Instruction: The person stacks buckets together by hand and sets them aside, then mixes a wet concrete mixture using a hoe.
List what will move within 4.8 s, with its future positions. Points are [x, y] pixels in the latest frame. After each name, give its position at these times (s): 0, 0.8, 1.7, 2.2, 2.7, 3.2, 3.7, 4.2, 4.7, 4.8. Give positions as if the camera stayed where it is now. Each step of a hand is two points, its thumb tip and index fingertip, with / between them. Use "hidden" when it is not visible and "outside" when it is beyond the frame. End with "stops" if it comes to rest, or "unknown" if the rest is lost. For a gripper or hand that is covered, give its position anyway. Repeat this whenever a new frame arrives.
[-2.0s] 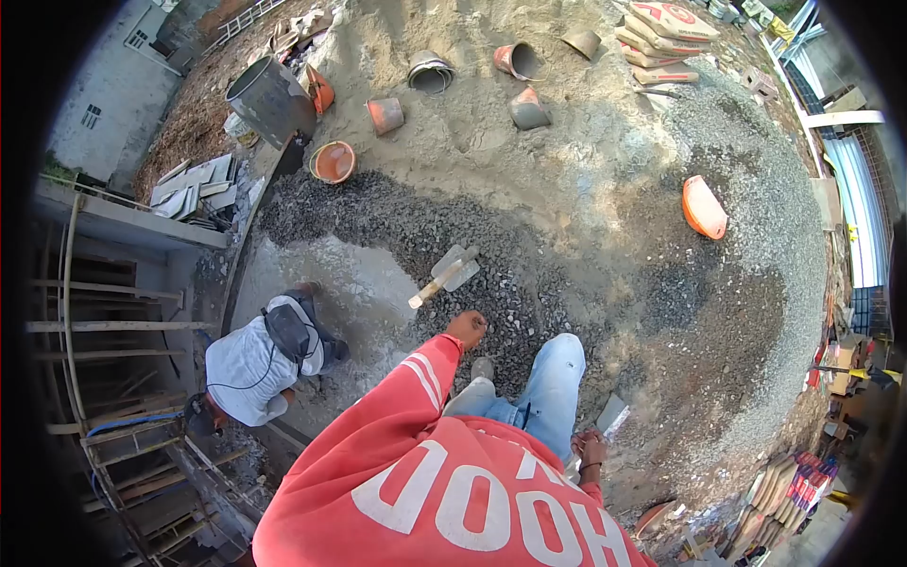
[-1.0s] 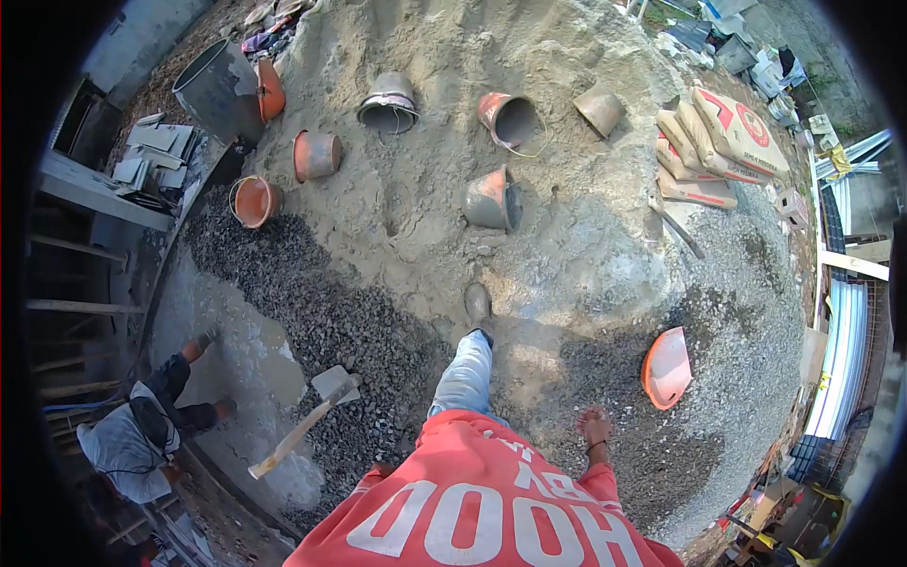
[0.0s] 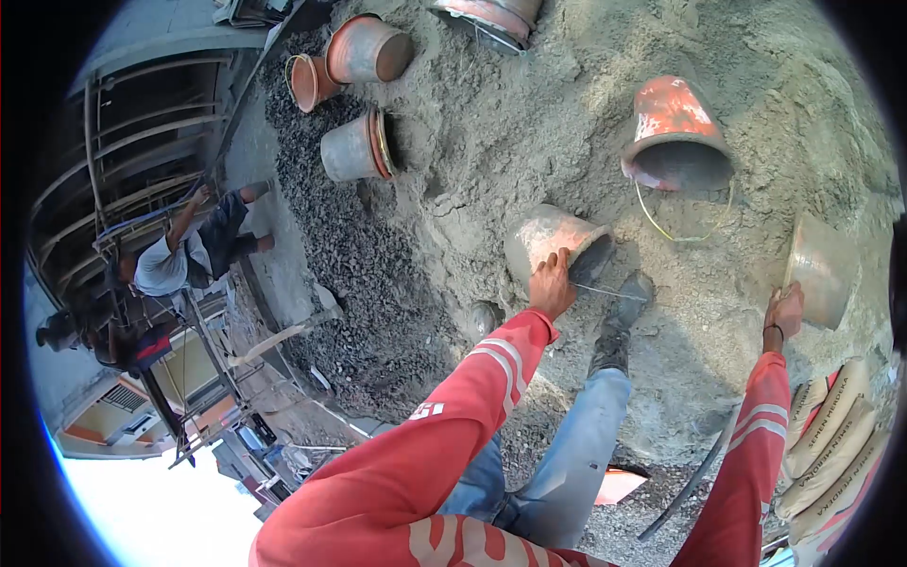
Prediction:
grey bucket with faded orange patches: [558, 248] [348, 241] [276, 234] [256, 118] [281, 84] [278, 89] [278, 89] [278, 89] [253, 94] [248, 95]
tan cement-coated bucket: [821, 272] [518, 200] [290, 88] [309, 84] stops
orange bucket with grey cement coating: [368, 51] [368, 51] [368, 51] [368, 51] [347, 55] [324, 48] [264, 69] [230, 87] [241, 94] [236, 96]
left hand: [566, 285]/[563, 253] [318, 280]/[322, 285] [263, 264]/[269, 263] [246, 137]/[256, 130] [277, 79]/[292, 80] [280, 140]/[293, 146] [218, 119]/[228, 124] [256, 99]/[247, 102] [275, 104]/[266, 111] [276, 104]/[269, 114]
right hand: [777, 289]/[791, 282] [502, 213]/[510, 210] [238, 103]/[248, 97] [291, 81]/[293, 75] [343, 54]/[353, 41] [337, 13]/[334, 19] [285, 42]/[290, 41] [280, 58]/[282, 51] [301, 65]/[313, 54] [291, 69]/[303, 59]

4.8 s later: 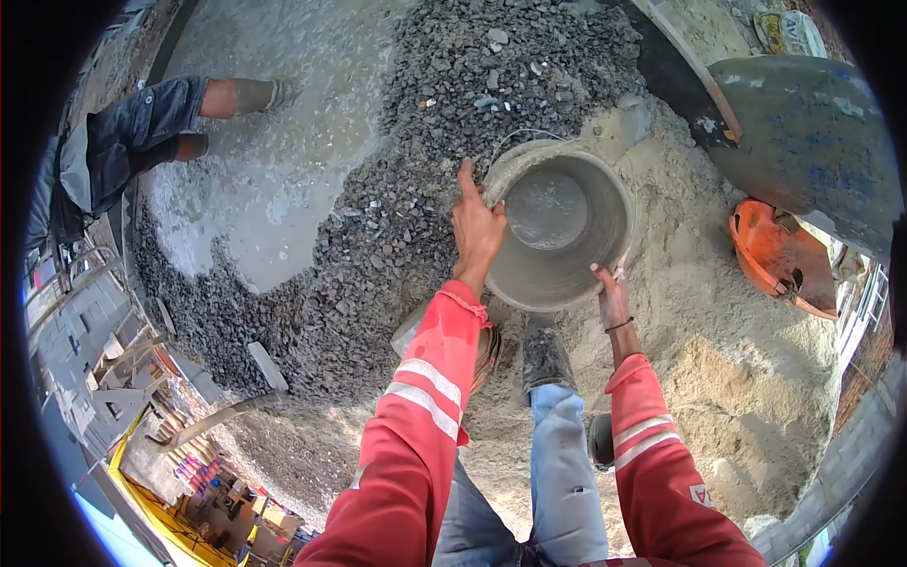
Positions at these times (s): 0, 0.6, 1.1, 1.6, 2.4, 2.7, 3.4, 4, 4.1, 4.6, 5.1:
grey bucket with faded orange patches: [563, 217] [578, 180] [579, 14] outside stops
tan cement-coated bucket: [548, 181] [611, 205] [622, 38] [611, 31] [611, 31] [611, 31] [591, 7] stops
orange bucket with grey cement coating: [556, 230] [505, 106] [470, 24] hidden hidden hidden hidden hidden hidden hidden hidden
nested grey buckets with orange rims: [419, 335] [447, 350] [456, 347] [450, 348] [504, 271] [539, 205] outside stops
nested grey buckets with white-stained rim: [602, 441] [602, 441] [602, 441] [602, 441] [602, 441] [602, 441] [602, 441] [602, 441] [602, 441] [732, 446] [753, 192]
left hand: [500, 204]/[464, 163] [422, 335]/[385, 323] [423, 382]/[406, 399] [435, 396]/[450, 387] [489, 299]/[458, 277] [540, 241]/[512, 205] outside [564, 57]/[549, 4] [551, 174]/[554, 119] [391, 385]/[374, 347] [421, 404]/[396, 376]
right hand: [595, 265]/[608, 242] [631, 104]/[630, 120] [559, 31]/[586, 24] [479, 391]/[468, 367] [504, 369]/[507, 334] [641, 93]/[647, 96] outside [603, 393]/[613, 397] [601, 435]/[624, 441] [650, 461]/[668, 458] [737, 224]/[745, 243]

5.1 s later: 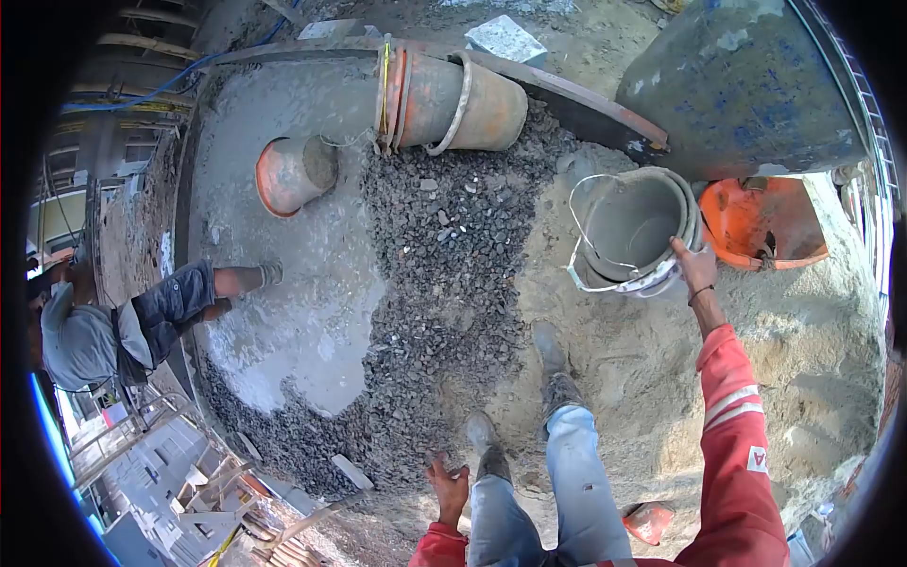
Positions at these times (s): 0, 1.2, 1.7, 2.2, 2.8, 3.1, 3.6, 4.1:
tan cement-coated bucket: [482, 106] [444, 100] [435, 98] [428, 97] stops
nested grey buckets with orange rims: [415, 99] [368, 95] [358, 106] [347, 109] stops
nested grey buckets with white-stained rim: [641, 231] [542, 127] [524, 121] stops
red bucket with yellow handle: [649, 523] [649, 523] [649, 523] [649, 523] [649, 523] [649, 523] [645, 524] [607, 508]
left hand: [465, 470]/[442, 454] [421, 101]/[388, 83] [426, 108]/[390, 91] [427, 140]/[381, 124] [420, 489]/[409, 467] [414, 537]/[409, 530] outside/[425, 562] [421, 542]/[420, 536]
right hand: [674, 240]/[696, 246] [518, 111]/[553, 122] [479, 114]/[527, 106] [529, 220]/[551, 198] [556, 563]/[560, 564] outside [641, 545]/[644, 540] [625, 527]/[633, 527]

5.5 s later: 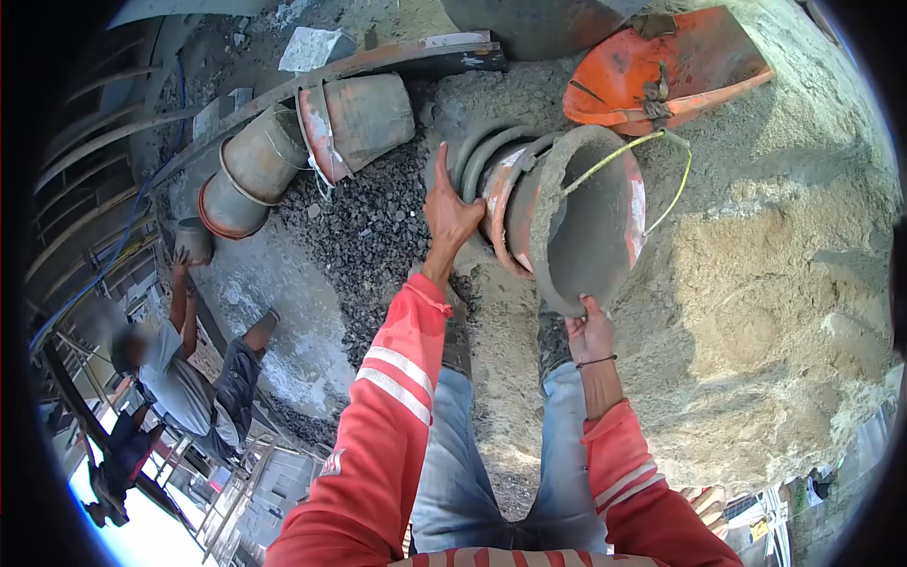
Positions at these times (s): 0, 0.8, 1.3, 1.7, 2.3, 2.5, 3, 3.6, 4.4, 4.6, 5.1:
red bucket with yellow handle: [581, 220] [417, 188] [329, 271] [232, 271] [245, 264] [253, 266] stops
nested orange and grey buckets: [489, 184] [496, 189] [394, 253] [271, 238] [278, 239] stops
hoe with wooden handle: [374, 491] [374, 491] [374, 491] [374, 491] [374, 491] [374, 491] [374, 491] [374, 491] [374, 491] [369, 488] [389, 467]
left hand: [480, 199]/[439, 146] [442, 214]/[416, 185] [301, 319]/[297, 295] [228, 296]/[225, 291] [229, 287]/[226, 294] [230, 313]/[225, 317] [416, 472]/[412, 442] [432, 525]/[437, 502] [479, 519]/[482, 512] [488, 509]/[490, 502] [461, 514]/[463, 506]
right hand: [584, 294]/[584, 292] [513, 224]/[519, 221] [344, 308]/[346, 310] [237, 301]/[233, 285] [293, 282]/[273, 251] [416, 324]/[418, 288] [562, 411]/[562, 413] [505, 423]/[498, 391] [341, 532]/[343, 535] [338, 520]/[338, 518] [376, 513]/[370, 506]

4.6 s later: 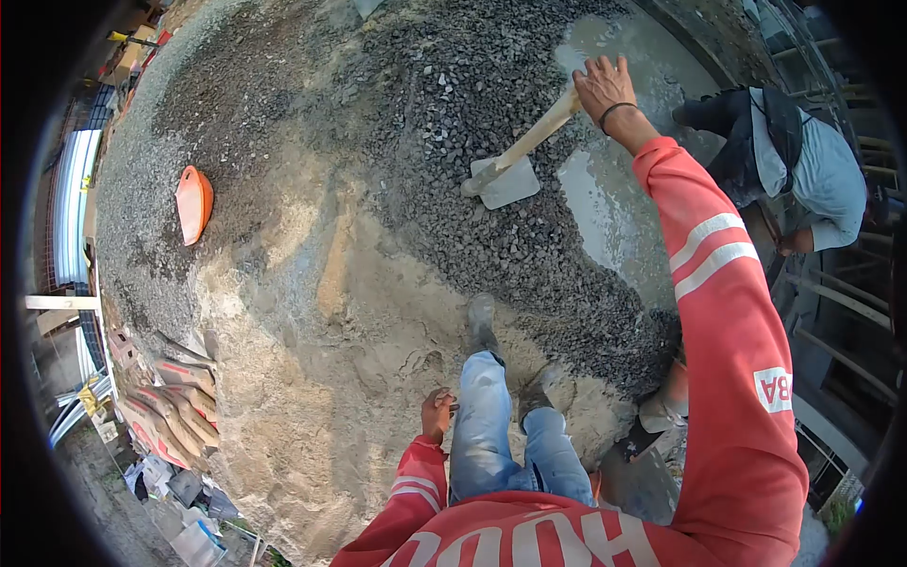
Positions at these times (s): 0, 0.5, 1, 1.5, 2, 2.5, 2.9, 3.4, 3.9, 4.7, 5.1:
hoe with wooden handle: [527, 142] [539, 236] [532, 264] [554, 298] [491, 154] [589, 228] [578, 168] [581, 219] [662, 227] [624, 230] [649, 225]
left hand: [449, 394]/[448, 388] [466, 371]/[467, 366] [518, 355]/[518, 347] [566, 268]/[565, 275] [540, 120]/[526, 119] [611, 208]/[605, 211] [641, 156]/[631, 151] [603, 196]/[601, 199] [686, 217]/[676, 215] [647, 215]/[636, 215] [685, 222]/[672, 216]
right hand: [590, 93]/[583, 81] [582, 302]/[589, 286] [568, 348]/[576, 332] [589, 406]/[603, 390] [595, 250]/[598, 231] [677, 276]/[675, 263] [673, 248]/[674, 234] [669, 265]/[666, 251] [721, 298]/[723, 286] [696, 276]/[696, 265] [703, 303]/[706, 291]

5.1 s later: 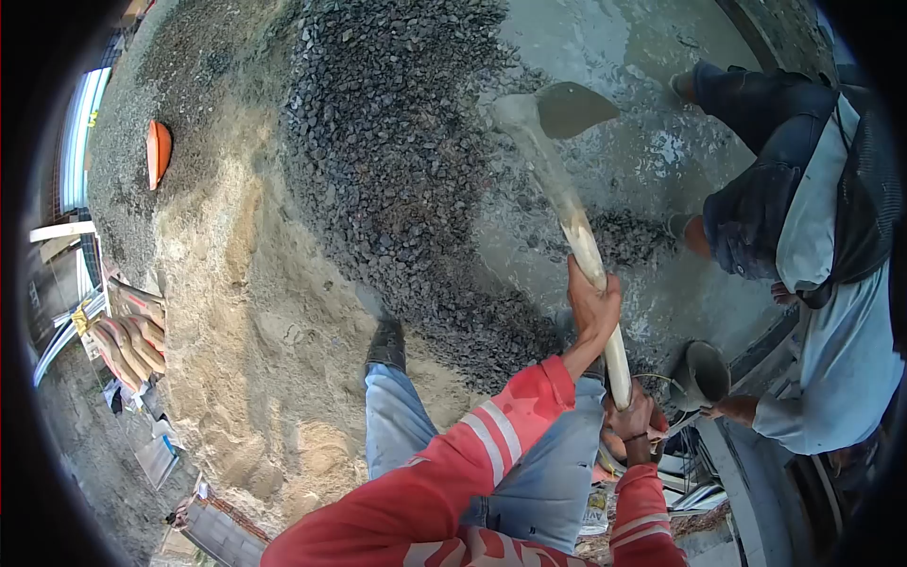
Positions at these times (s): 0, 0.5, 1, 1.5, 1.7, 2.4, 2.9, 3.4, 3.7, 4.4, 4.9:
hoe with wooden handle: [581, 244] [487, 232] [546, 260] [630, 319] [545, 238] [659, 332] [508, 156] [587, 176] [612, 272] [494, 200] [613, 295]
left hand: [607, 271]/[587, 252] [495, 221]/[474, 219] [546, 247]/[538, 247] [646, 313]/[633, 305] [558, 225]/[544, 219] [672, 329]/[666, 330] [541, 159]/[524, 152] [587, 172]/[566, 160] [626, 282]/[604, 267] [506, 197]/[477, 187] [606, 264]/[603, 268]
right hand: [610, 396]/[624, 380] [516, 347]/[530, 331] [599, 370]/[609, 349] [669, 417]/[678, 402] [621, 350]/[627, 328] [698, 428]/[707, 414] [585, 301]/[596, 281] [610, 287]/[620, 272] [634, 395]/[644, 379] [516, 311]/[527, 297] [662, 412]/[668, 398]

